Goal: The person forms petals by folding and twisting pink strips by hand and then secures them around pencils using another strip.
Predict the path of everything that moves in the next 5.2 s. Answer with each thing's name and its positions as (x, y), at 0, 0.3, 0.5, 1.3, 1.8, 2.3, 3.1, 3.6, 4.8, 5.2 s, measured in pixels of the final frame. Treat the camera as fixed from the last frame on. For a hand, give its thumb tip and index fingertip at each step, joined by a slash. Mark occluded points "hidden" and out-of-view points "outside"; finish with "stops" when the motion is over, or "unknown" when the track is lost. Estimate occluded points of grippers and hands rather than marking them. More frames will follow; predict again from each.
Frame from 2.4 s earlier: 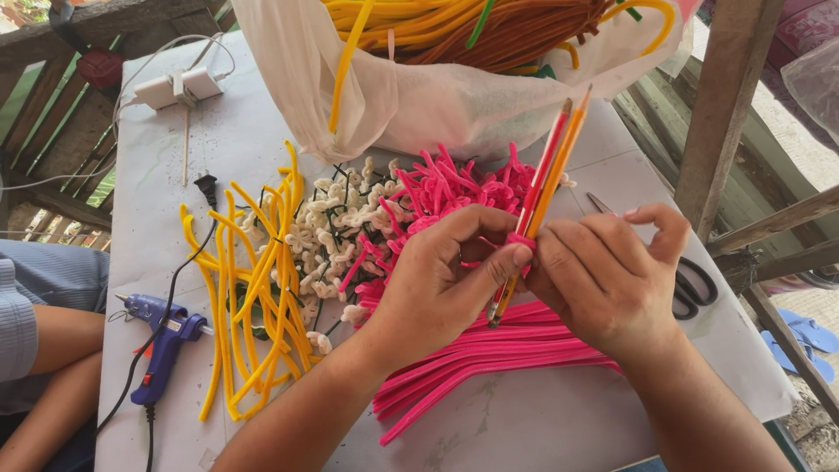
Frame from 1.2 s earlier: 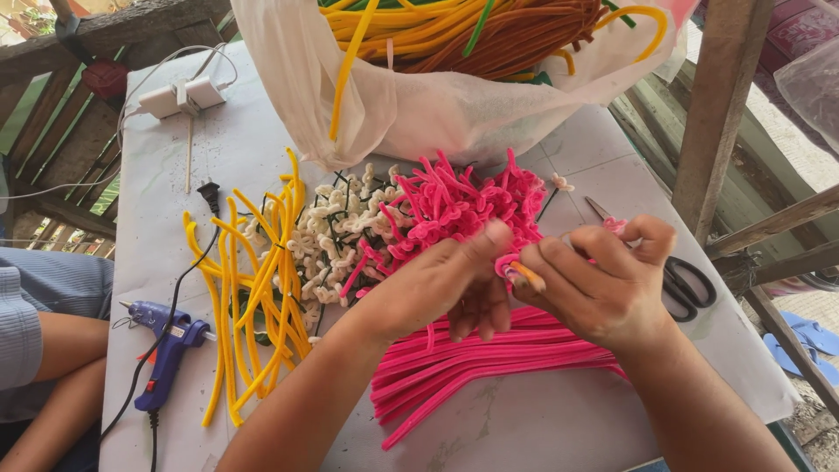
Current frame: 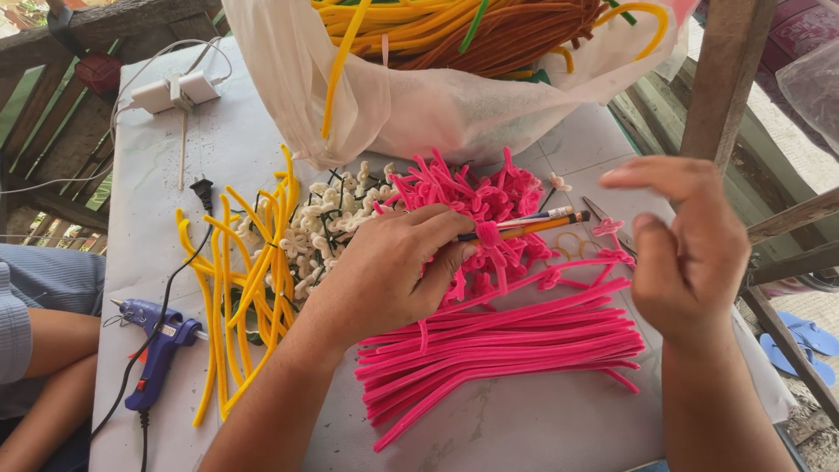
bundle of pencils: (505, 229) (520, 209) (532, 217) (526, 263) (520, 217) (457, 224) (351, 236) (466, 324) stops
looped pink pipe cleaner: (488, 235) (508, 222) (519, 231) (527, 257) (494, 234) (492, 312) (618, 301) (519, 253) (519, 231) (511, 225)
left hand: (467, 246)/(471, 242) (498, 235)/(498, 244) (514, 245)/(520, 225) (498, 253)/(521, 249) (481, 252)/(472, 250) (457, 321)/(461, 315) (227, 295)/(254, 281) (456, 294)/(445, 251) (500, 241)/(493, 232) (491, 228)/(479, 213)
right hand: (643, 214)/(616, 187) (524, 253)/(543, 231) (532, 242)/(541, 239) (557, 265)/(543, 276) (531, 257)/(530, 252) (485, 330)/(505, 331) (632, 282)/(615, 287) (542, 231)/(509, 245) (542, 238)/(539, 239) (533, 239)/(538, 235)

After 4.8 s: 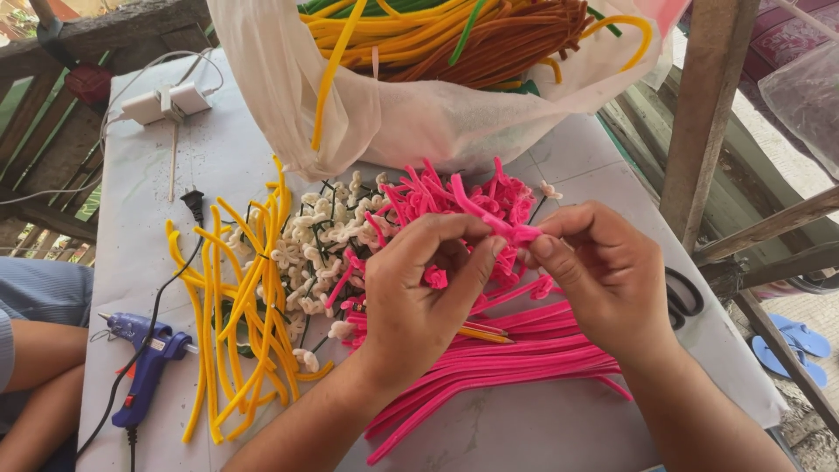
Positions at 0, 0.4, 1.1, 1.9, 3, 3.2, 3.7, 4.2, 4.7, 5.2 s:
looped pink pipe cleaner: (516, 235) (509, 229) (513, 239) (530, 250) (517, 248) (538, 242) (518, 264) (527, 279) (520, 295) (529, 295)
left hand: (499, 244)/(491, 236) (489, 232)/(477, 217) (494, 243)/(488, 236) (519, 271)/(523, 260) (507, 263)/(487, 290) (506, 258)/(506, 231) (509, 277)/(505, 273) (521, 275)/(494, 293) (518, 312)/(503, 314) (518, 321)/(480, 335)
right hand: (539, 242)/(536, 243) (531, 242)/(536, 238) (537, 250)/(540, 250) (542, 258)/(537, 258) (537, 257)/(532, 253) (560, 242)/(552, 239) (536, 265)/(534, 261) (533, 297)/(534, 274) (539, 304)/(530, 304) (542, 323)/(541, 317)

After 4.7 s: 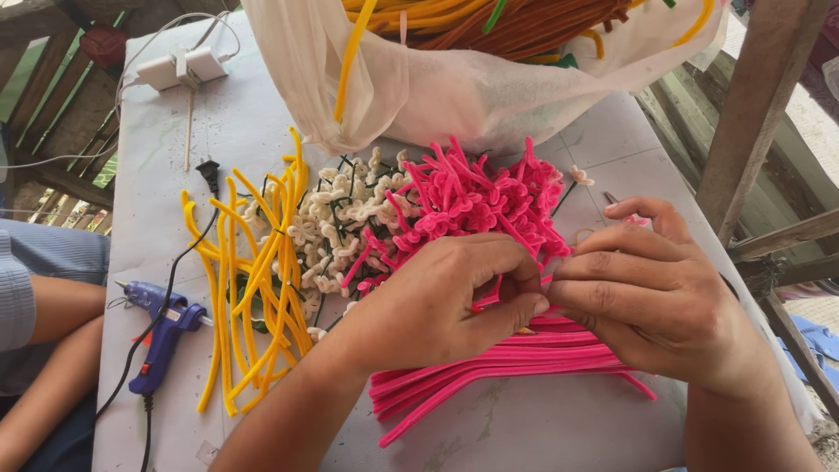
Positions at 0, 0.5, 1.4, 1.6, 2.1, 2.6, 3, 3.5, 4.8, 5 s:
looped pink pipe cleaner: (547, 285) (557, 285) (545, 336) (541, 350) (571, 332) (602, 226) (557, 230) (551, 258) (576, 233) (578, 220)
left hand: (545, 303)/(529, 304) (544, 312)/(502, 325) (527, 320)/(509, 336) (521, 335)/(492, 341) (535, 328)/(517, 345) (608, 337)/(629, 299) (556, 271)/(575, 237) (515, 260)/(521, 273) (577, 248)/(558, 245) (579, 223)/(575, 216)
right hand: (567, 296)/(556, 295) (569, 316)/(567, 309) (545, 352)/(548, 310) (552, 358)/(549, 343) (603, 311)/(575, 311) (608, 224)/(605, 261) (579, 252)/(592, 290) (564, 262)/(563, 285) (612, 194)/(603, 217) (585, 197)/(601, 206)

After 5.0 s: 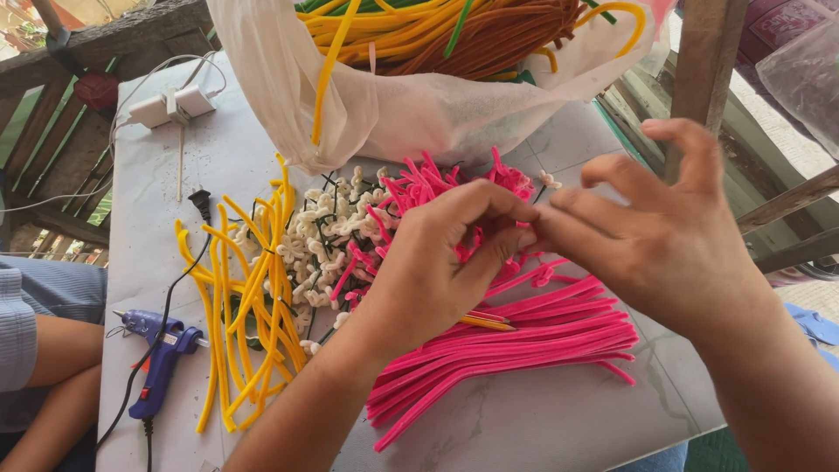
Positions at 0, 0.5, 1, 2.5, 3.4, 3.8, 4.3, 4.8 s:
looped pink pipe cleaner: (532, 233) (537, 246) (540, 260) (550, 262) (546, 268) (522, 255) (572, 234) (546, 240)
left hand: (530, 236)/(526, 230) (535, 260)/(550, 215) (535, 273)/(529, 243) (541, 269)/(530, 264) (532, 271)/(534, 262) (518, 263)/(509, 254) (556, 275)/(554, 258) (550, 256)/(550, 234)
right hand: (538, 211)/(555, 219) (544, 259)/(571, 247) (530, 296)/(552, 283) (553, 281)/(556, 250) (547, 275)/(527, 294) (523, 271)/(532, 286) (588, 243)/(581, 244) (574, 248)/(568, 249)

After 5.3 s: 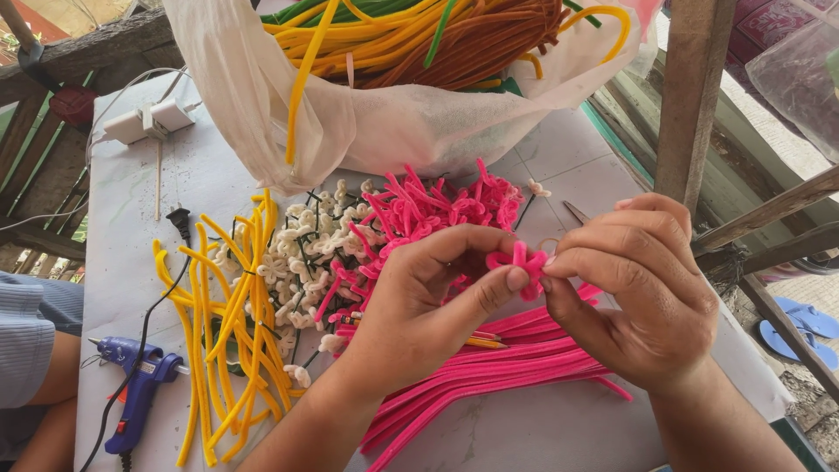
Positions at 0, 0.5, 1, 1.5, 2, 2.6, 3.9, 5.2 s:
looped pink pipe cleaner: (526, 266) (537, 262) (532, 261) (520, 272) (508, 255) (522, 258) (535, 268) (521, 238)
left hand: (523, 276)/(527, 257) (530, 275)/(540, 245) (529, 272)/(532, 246) (522, 287)/(514, 281) (511, 263)/(483, 284) (511, 274)/(519, 270) (511, 280)/(518, 280) (506, 252)/(509, 252)
right hand: (550, 268)/(553, 270) (532, 284)/(546, 259) (541, 266)/(540, 262) (530, 281)/(518, 292) (519, 274)/(528, 281) (542, 269)/(546, 254) (538, 287)/(528, 309) (517, 261)/(528, 245)

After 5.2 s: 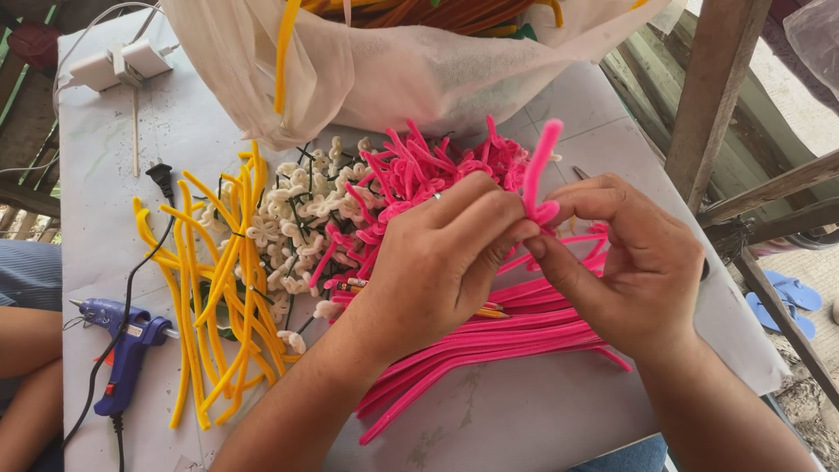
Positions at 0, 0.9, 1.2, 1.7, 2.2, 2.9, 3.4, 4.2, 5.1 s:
looped pink pipe cleaner: (539, 210) (544, 232) (561, 242) (538, 222) (550, 265) (538, 259) (536, 226) (531, 261) (525, 250)
left hand: (523, 226)/(526, 225) (537, 243)/(520, 233) (541, 273)/(530, 239) (527, 219)/(506, 260) (515, 260)/(514, 252) (528, 261)/(508, 264) (539, 231)/(524, 280) (524, 266)/(529, 278) (530, 269)/(476, 287)
right hand: (531, 235)/(545, 217) (545, 237)/(526, 265) (557, 253)/(549, 279) (536, 234)/(543, 248) (534, 260)/(541, 254) (537, 256)/(533, 299) (541, 244)/(535, 273) (536, 250)/(514, 254) (549, 252)/(542, 251)

